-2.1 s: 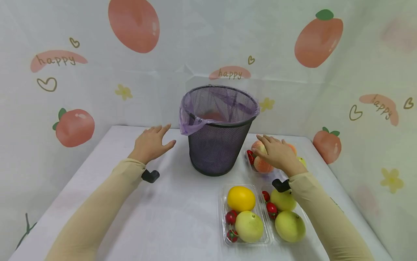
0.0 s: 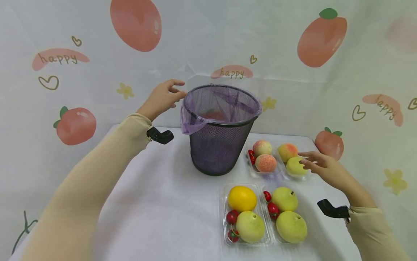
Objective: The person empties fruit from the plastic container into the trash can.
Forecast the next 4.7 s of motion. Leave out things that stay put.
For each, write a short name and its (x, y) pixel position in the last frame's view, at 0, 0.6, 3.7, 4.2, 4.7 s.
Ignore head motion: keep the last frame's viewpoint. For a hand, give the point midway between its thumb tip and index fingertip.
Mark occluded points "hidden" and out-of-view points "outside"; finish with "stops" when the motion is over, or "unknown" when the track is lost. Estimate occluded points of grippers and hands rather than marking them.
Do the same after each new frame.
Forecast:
left hand: (182, 87) (190, 92) (190, 97) stops
right hand: (301, 160) (309, 186) (300, 205) (302, 202) (301, 200)

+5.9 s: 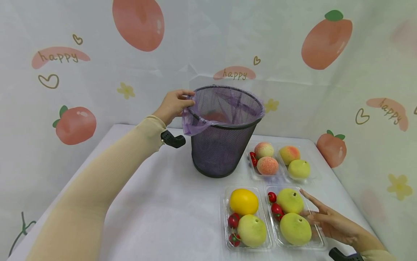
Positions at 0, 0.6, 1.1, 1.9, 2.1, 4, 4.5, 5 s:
clear plastic container: (295, 217) (298, 215) (301, 210) (297, 193) (298, 188) hidden (294, 99) (274, 96)
bunch of pears and small tomatoes: (291, 215) (292, 211) (294, 206) (290, 189) (290, 184) hidden (287, 95) (269, 89)
right hand: (306, 204) (311, 204) (313, 199) (310, 180) (310, 175) unknown

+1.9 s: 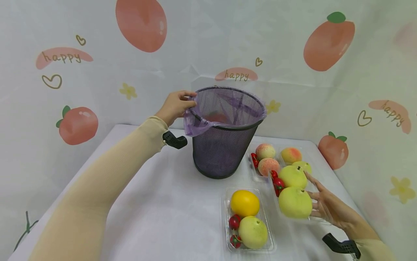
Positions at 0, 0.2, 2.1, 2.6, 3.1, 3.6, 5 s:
clear plastic container: (298, 195) (300, 189) hidden (296, 101) (276, 97) (268, 93) (252, 88)
bunch of pears and small tomatoes: (291, 191) (291, 185) hidden (289, 96) (271, 91) (264, 87) (248, 86)

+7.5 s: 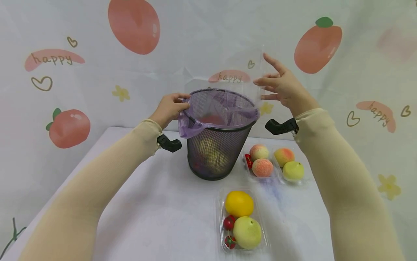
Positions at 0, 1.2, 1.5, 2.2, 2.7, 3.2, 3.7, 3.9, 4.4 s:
clear plastic container: hidden (262, 86) (272, 92) (294, 118) (293, 143) (289, 170) (294, 196) (296, 205) (296, 218)

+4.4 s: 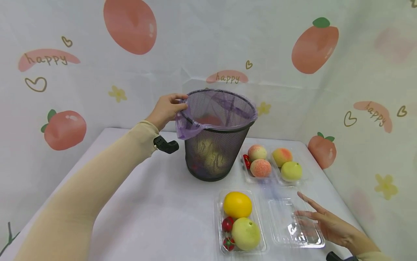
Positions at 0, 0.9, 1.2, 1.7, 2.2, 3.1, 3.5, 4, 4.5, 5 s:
right hand: (304, 205) (306, 208) (307, 208) (308, 208) (308, 209) (307, 209) (308, 208) (316, 182) (288, 177) (265, 191)

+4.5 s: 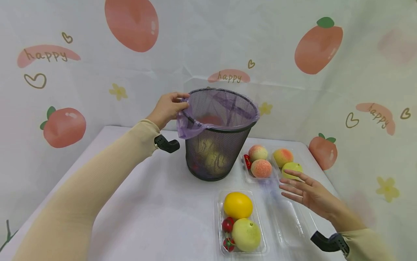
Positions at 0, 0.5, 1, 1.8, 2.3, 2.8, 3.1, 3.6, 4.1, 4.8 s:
right hand: (290, 178) (266, 191) (259, 197) (252, 208) (250, 210) (250, 205) (250, 204) stops

